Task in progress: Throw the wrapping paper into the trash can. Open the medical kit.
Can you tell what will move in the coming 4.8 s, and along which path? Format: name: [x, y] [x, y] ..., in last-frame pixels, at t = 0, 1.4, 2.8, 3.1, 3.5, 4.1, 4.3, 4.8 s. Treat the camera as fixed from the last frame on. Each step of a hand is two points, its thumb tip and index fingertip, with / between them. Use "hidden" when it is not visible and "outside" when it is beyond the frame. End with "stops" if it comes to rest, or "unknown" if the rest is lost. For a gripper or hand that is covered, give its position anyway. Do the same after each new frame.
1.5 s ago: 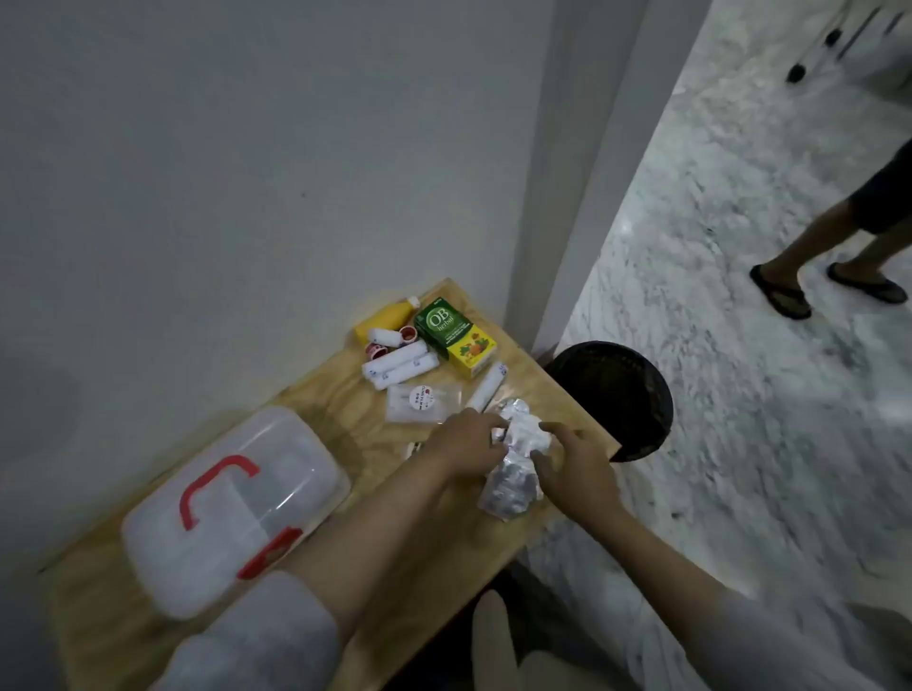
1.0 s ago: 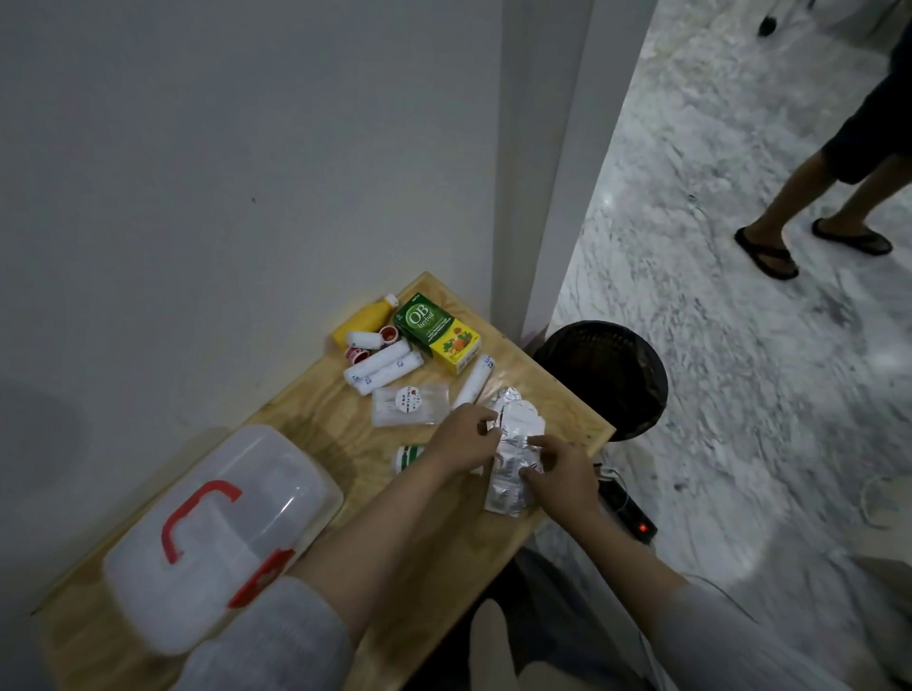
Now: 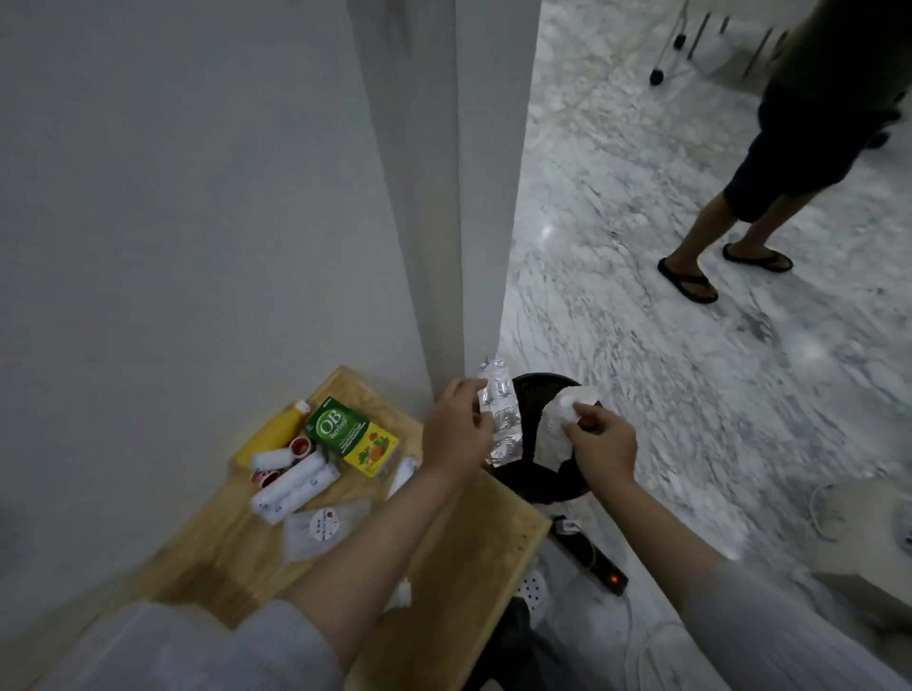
white medical kit with clear lid and red handle: [135, 653] [135, 653] [128, 643] [126, 646] [125, 664] [122, 680] outside outside
left hand: [484, 410]/[487, 384] [335, 527]/[332, 492] outside outside outside outside outside outside
right hand: [568, 422]/[575, 406] [369, 494]/[358, 484] outside outside outside outside outside outside

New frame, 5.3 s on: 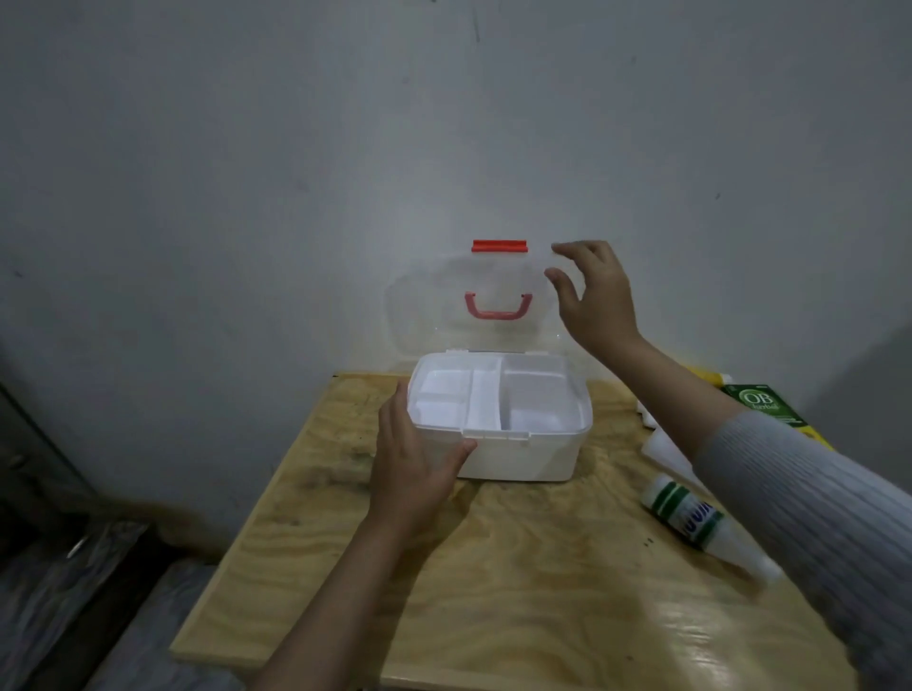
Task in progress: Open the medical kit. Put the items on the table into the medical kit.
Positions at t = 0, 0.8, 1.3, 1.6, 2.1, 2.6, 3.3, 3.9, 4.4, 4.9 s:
green and yellow medicine box: [770, 410] [770, 410] [783, 407] [707, 352] [546, 392] [519, 403] [516, 414] stops
clear plastic case with round sticker: [670, 456] [670, 456] [670, 456] [670, 456] [670, 456] [670, 456] [670, 456] [670, 456] [711, 447] [569, 384]
left hand: [475, 437]/[408, 375] [450, 418]/[412, 386] [449, 416]/[423, 375] [464, 419]/[421, 374] stops
right hand: [549, 270]/[555, 251] [749, 387]/[760, 357] [778, 436]/[803, 420] [739, 375]/[745, 352] [558, 379]/[558, 364] [522, 411]/[524, 387] [557, 377]/[552, 358] [731, 509]/[734, 469] [721, 460]/[732, 430] [579, 380]/[590, 346]

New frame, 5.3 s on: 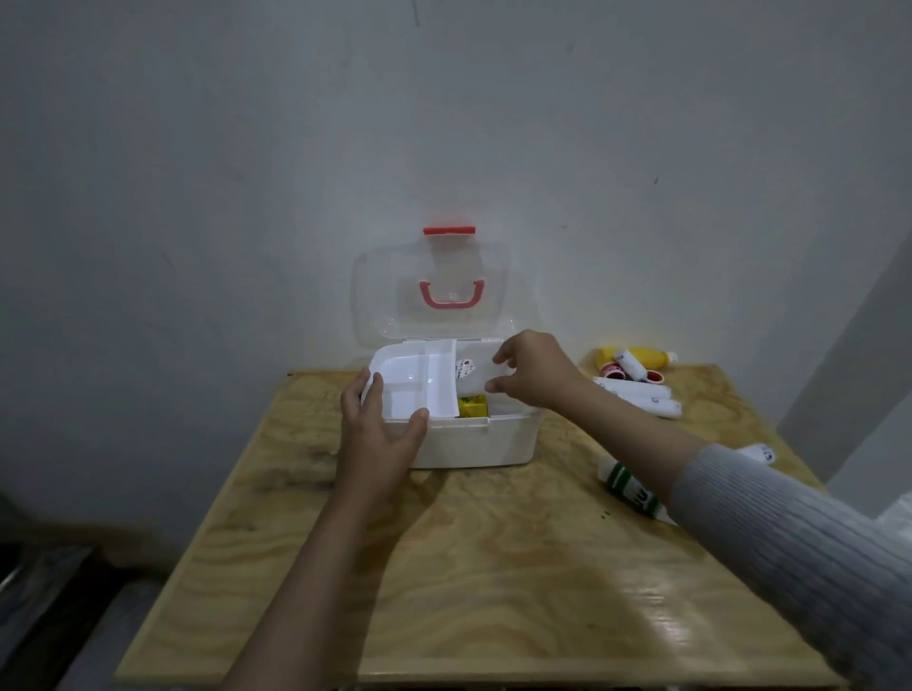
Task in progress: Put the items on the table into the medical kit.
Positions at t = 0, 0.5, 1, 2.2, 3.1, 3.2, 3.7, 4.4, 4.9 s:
clear plastic case with round sticker: [479, 373] [467, 382] stops
pair of wrapped white bandage rolls: [640, 398] [640, 398] [640, 398] [601, 344] [502, 380] [505, 373] [518, 367] stops
yellow bottle with white cap: [636, 358] [636, 358] [636, 358] [636, 358] [636, 358] [636, 358] [636, 358] [619, 354] [610, 351]
right hand: [482, 385]/[496, 358] [473, 393]/[469, 368] [586, 347]/[581, 335] [609, 365]/[601, 346] [509, 386]/[486, 357] [503, 376]/[494, 343] [661, 340]/[666, 339] [631, 353]/[657, 360] [623, 349]/[640, 344]

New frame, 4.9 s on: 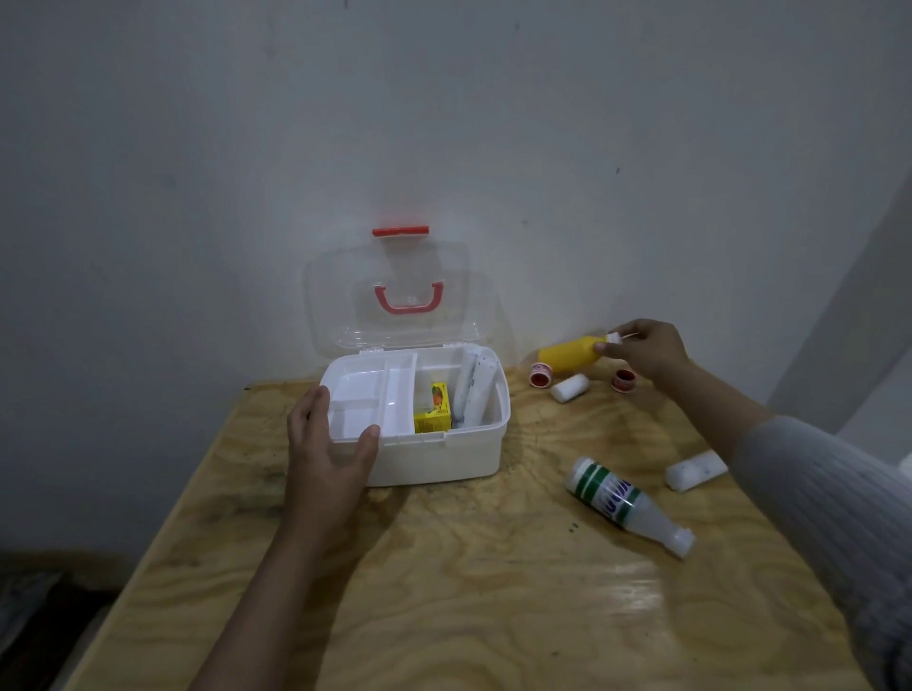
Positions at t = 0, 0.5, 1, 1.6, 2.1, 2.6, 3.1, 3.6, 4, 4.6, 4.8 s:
yellow bottle with white cap: [574, 355] [537, 315] [482, 394] [476, 403] stops
white bottle with green striped label: [628, 506] [628, 506] [628, 506] [628, 506] [628, 506] [613, 460] [471, 400] [445, 415] stops
red and white tape roll: [623, 380] [623, 380] [623, 380] [623, 380] [623, 380] [623, 380] [623, 380] [623, 380] [617, 379] [609, 377] [587, 379]
right hand: [593, 348]/[611, 342] [569, 293]/[577, 281] [481, 371]/[483, 340] [504, 397]/[498, 357] [656, 553]/[658, 499] [642, 479]/[659, 467] [485, 387]/[495, 363] [440, 406]/[441, 383] [568, 374]/[565, 365] [602, 380]/[596, 371] [584, 368]/[573, 362]

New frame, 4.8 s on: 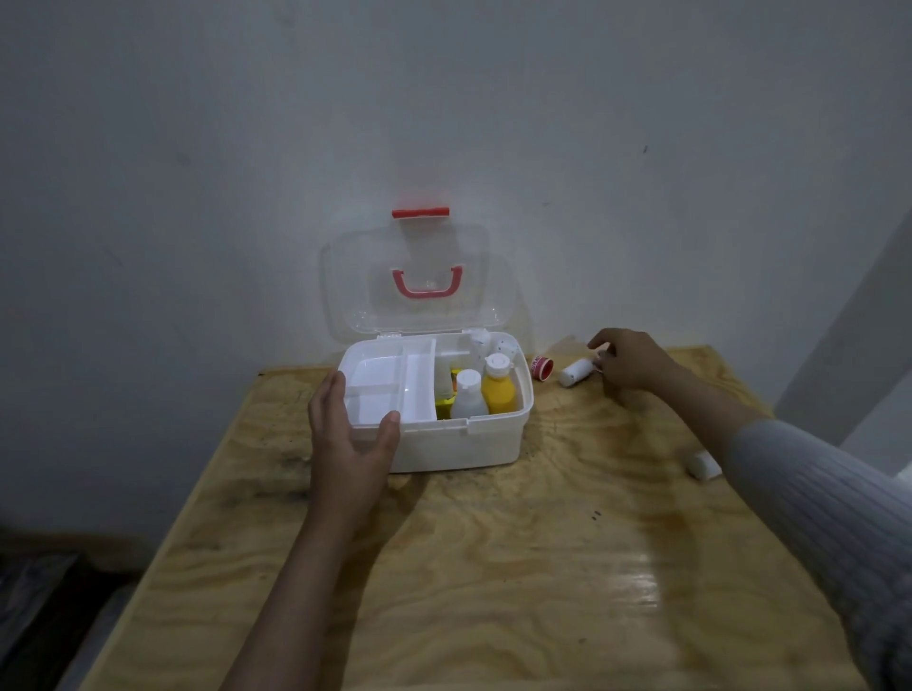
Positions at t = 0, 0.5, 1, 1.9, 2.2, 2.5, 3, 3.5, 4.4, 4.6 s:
red and white tape roll: [540, 368] [540, 371] [558, 381] [399, 330] [372, 366] [365, 376] stops
red and white tape roll: [606, 366] [550, 371] [570, 379] [413, 327] [382, 362] [375, 368] [374, 370] [366, 370] [386, 359] [386, 359]
right hand: [603, 355]/[591, 349] [526, 388]/[526, 368] [552, 402]/[548, 372] [397, 357]/[393, 315] [370, 388]/[372, 356] [355, 388]/[368, 355] [366, 371]/[367, 356] [371, 364]/[364, 351] [402, 327]/[397, 315] [523, 364]/[516, 356]

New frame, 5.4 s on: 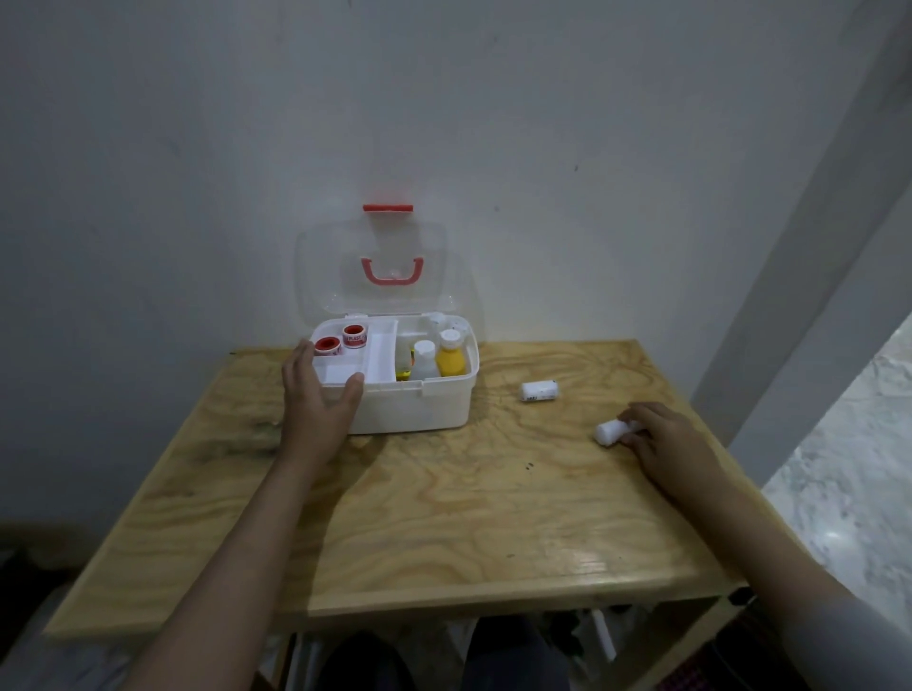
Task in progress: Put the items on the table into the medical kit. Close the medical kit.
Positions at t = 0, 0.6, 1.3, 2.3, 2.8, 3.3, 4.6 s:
long wrapped white bandage roll: [620, 429] [475, 337] [377, 358] stops
small white bandage roll: [539, 390] [539, 390] hidden [534, 390] [469, 307] [334, 353] [324, 369]
left hand: [355, 373]/[310, 338] [358, 373]/[310, 337] [360, 372]/[311, 334] [359, 373]/[310, 335] [363, 372]/[310, 334] [333, 372]/[308, 340] [339, 357]/[276, 307]
right hand: [630, 442]/[623, 427] [486, 351]/[477, 326] [372, 350]/[367, 335] [523, 395]/[527, 388] [471, 321]/[477, 306] [341, 355]/[339, 341] [407, 287]/[417, 267]

